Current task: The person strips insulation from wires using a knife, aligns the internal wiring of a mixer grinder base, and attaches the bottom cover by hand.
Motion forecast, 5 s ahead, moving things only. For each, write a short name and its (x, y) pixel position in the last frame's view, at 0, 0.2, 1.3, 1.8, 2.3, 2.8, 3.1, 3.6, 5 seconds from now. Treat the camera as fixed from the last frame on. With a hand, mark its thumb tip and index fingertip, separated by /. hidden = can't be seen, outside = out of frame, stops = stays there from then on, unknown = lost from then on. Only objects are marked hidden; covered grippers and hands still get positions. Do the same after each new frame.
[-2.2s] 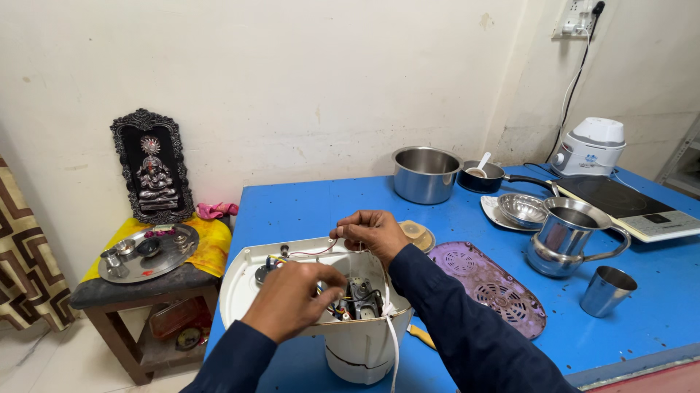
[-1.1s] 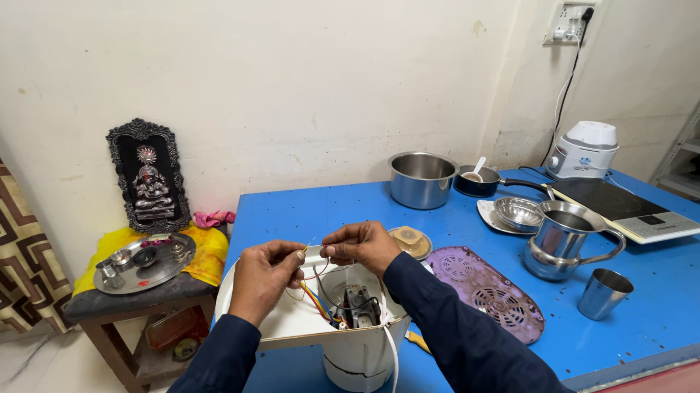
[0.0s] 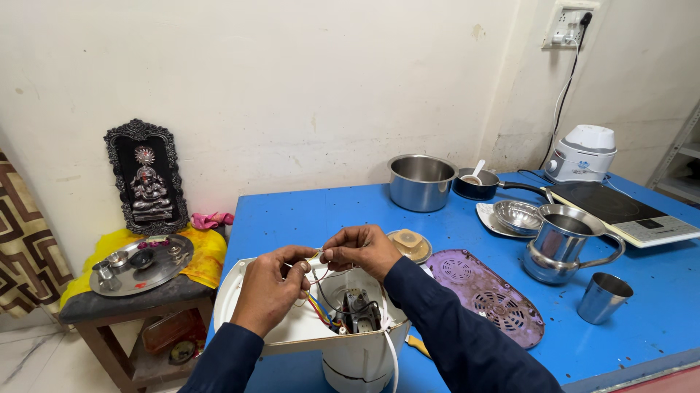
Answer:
thin electrical wires: (316, 266) (316, 267) (316, 270) (311, 270) (303, 265) (285, 257) (285, 258) (284, 257) (292, 253)
left hand: (305, 263)/(314, 255) (306, 264)/(315, 255) (313, 261)/(313, 262) (305, 254)/(305, 257) (293, 248)/(293, 250) (261, 239)/(264, 240) (261, 240)/(265, 242) (259, 239)/(261, 238) (280, 244)/(280, 240)
right hand: (329, 251)/(326, 250) (329, 251)/(326, 250) (325, 265)/(319, 245) (366, 201)/(319, 230) (371, 200)/(329, 225) (327, 247)/(318, 236) (320, 271)/(312, 260) (317, 267)/(309, 258) (296, 239)/(288, 234)

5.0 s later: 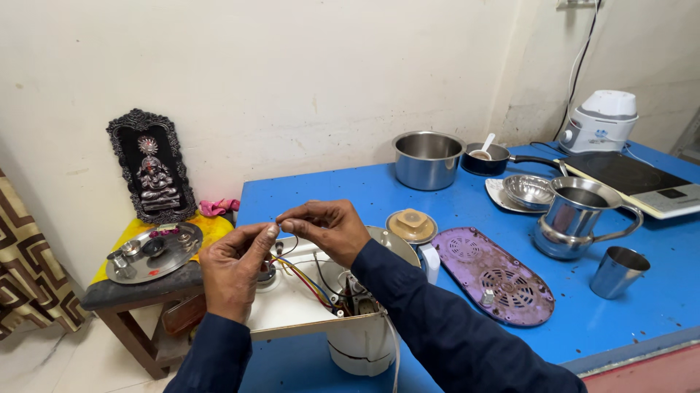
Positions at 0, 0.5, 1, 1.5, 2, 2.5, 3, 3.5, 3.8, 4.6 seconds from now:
thin electrical wires: (287, 240) (289, 243) (290, 245) (290, 245) (290, 251) (292, 255) (299, 252) (296, 251) (296, 251) (308, 251)
left hand: (273, 232)/(274, 228) (273, 234)/(276, 231) (275, 239)/(281, 231) (277, 237)/(283, 236) (284, 245)/(290, 247) (287, 245)/(293, 250) (293, 248)/(288, 248) (290, 244)/(286, 243) (290, 243)/(286, 242) (299, 247)/(295, 244)
right hand: (290, 226)/(282, 221) (286, 233)/(282, 220) (291, 234)/(285, 221) (294, 227)/(286, 218) (293, 240)/(284, 234) (293, 236)/(300, 233) (297, 232)/(313, 245) (308, 229)/(305, 211) (296, 242)/(294, 230) (306, 235)/(312, 248)

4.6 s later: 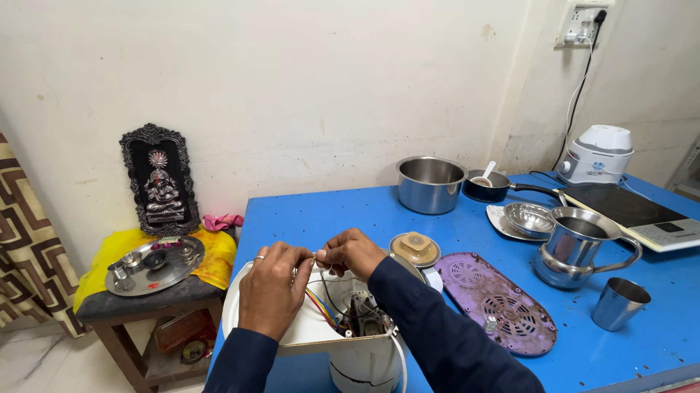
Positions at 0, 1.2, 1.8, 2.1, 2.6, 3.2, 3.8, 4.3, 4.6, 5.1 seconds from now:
thin electrical wires: (317, 267) (310, 268) (310, 269) (307, 269) (315, 268) (307, 267) (320, 269) (309, 278) (311, 293) (312, 291)
left hand: (310, 263)/(307, 260) (305, 262)/(300, 262) (307, 262)/(303, 262) (304, 262)/(299, 264) (308, 264)/(305, 262) (302, 261)/(299, 260) (315, 269)/(311, 266) (299, 264)/(299, 258) (274, 259)/(278, 247) (256, 262)/(264, 249)
right hand: (315, 252)/(321, 266) (310, 256)/(315, 255) (330, 246)/(319, 240) (305, 260)/(305, 248) (316, 256)/(324, 266) (310, 260)/(307, 249) (321, 257)/(328, 264) (366, 271)/(359, 265) (349, 315)/(354, 292) (356, 302)/(364, 299)

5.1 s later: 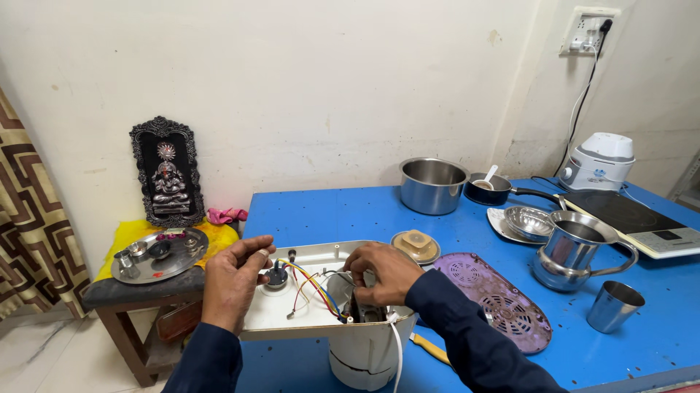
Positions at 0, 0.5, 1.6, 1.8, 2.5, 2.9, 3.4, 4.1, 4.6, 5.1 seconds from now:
white mixer grinder base: (331, 303) (331, 303) (333, 305) (331, 306) (332, 320) (334, 328) (330, 340) (330, 347) stops
thin electrical wires: (317, 282) (323, 277) (343, 276) (344, 277) (356, 296) (364, 303) (364, 313) stops
left hand: (263, 252)/(271, 239) (261, 250)/(269, 237) (261, 262)/(260, 258) (262, 269)/(260, 260) (256, 271)/(255, 263) (262, 272)/(259, 267) (259, 282)/(251, 273) (262, 283)/(251, 280) (265, 281)/(256, 281) (268, 280)/(256, 280)
right hand: (360, 294)/(368, 291) (363, 266)/(364, 266) (379, 246)/(375, 247) (379, 246)/(375, 245) (391, 265)/(387, 262) (404, 271)/(397, 271) (410, 281)/(400, 282) (415, 287)/(405, 287) (412, 293)/(411, 284) (387, 315)/(398, 294)

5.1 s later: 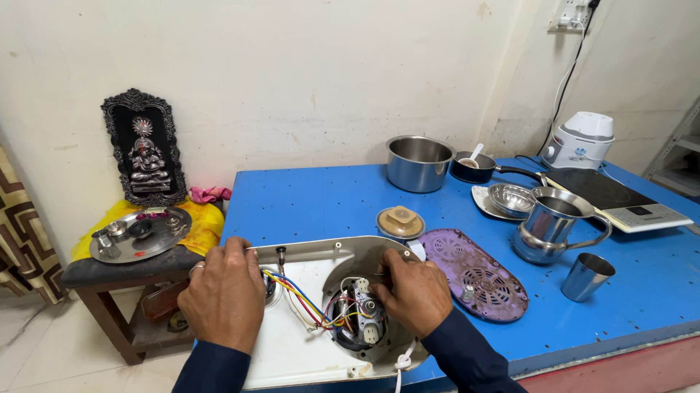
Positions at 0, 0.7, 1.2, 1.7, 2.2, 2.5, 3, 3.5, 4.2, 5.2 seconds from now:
white mixer grinder base: (319, 312) (320, 312) (318, 305) (317, 297) (316, 296) (314, 291) (317, 280) stops
thin electrical wires: (352, 289) (354, 290) (355, 283) (347, 282) (344, 282) (352, 258) (351, 235) (345, 233) (312, 224) (303, 228)
left hand: (254, 252)/(242, 253) (254, 251)/(242, 250) (250, 246)/(241, 245) (238, 251)/(246, 235) (237, 253)/(244, 236) (232, 251)/(241, 232) (238, 239)/(246, 227) (241, 240)/(242, 232) (278, 215)/(291, 218) (248, 213)/(253, 215)
right hand: (373, 286)/(384, 266) (382, 284)/(396, 271) (393, 275)/(408, 273) (372, 269)/(374, 265) (368, 276)/(374, 271) (375, 244)/(378, 240) (373, 215)/(389, 222) (364, 216)/(382, 218) (338, 198)/(361, 205) (346, 197)/(340, 207)

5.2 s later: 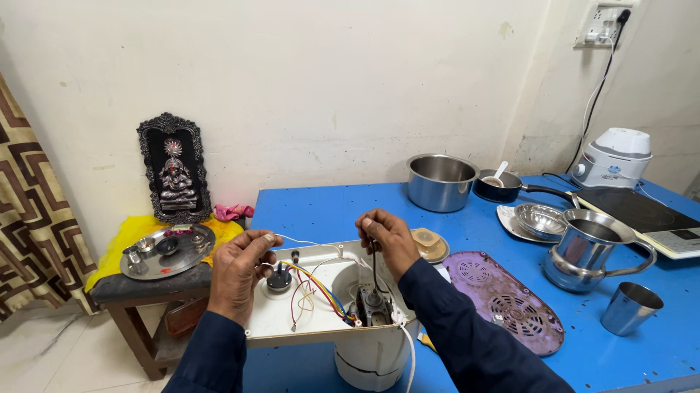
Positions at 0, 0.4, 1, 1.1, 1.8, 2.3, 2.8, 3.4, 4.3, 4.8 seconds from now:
thin electrical wires: (323, 251) (323, 252) (321, 250) (322, 251) (302, 252) (293, 259) (305, 261) (317, 265) (312, 285) (320, 281)
left hand: (269, 237)/(273, 239) (269, 238)/(274, 238) (266, 236)/(271, 237) (268, 235)/(273, 236) (283, 250)/(284, 244) (267, 261)/(282, 248) (293, 275)/(288, 266) (311, 261)/(313, 256) (283, 274)/(294, 264) (292, 278)/(302, 273)
right hand: (367, 219)/(360, 229) (356, 229)/(343, 226) (366, 221)/(354, 207) (366, 220)/(356, 207) (315, 238)/(308, 234) (299, 252)/(294, 246) (311, 243)/(306, 237) (321, 250)/(319, 250) (331, 292)/(331, 287) (333, 267)/(335, 267)

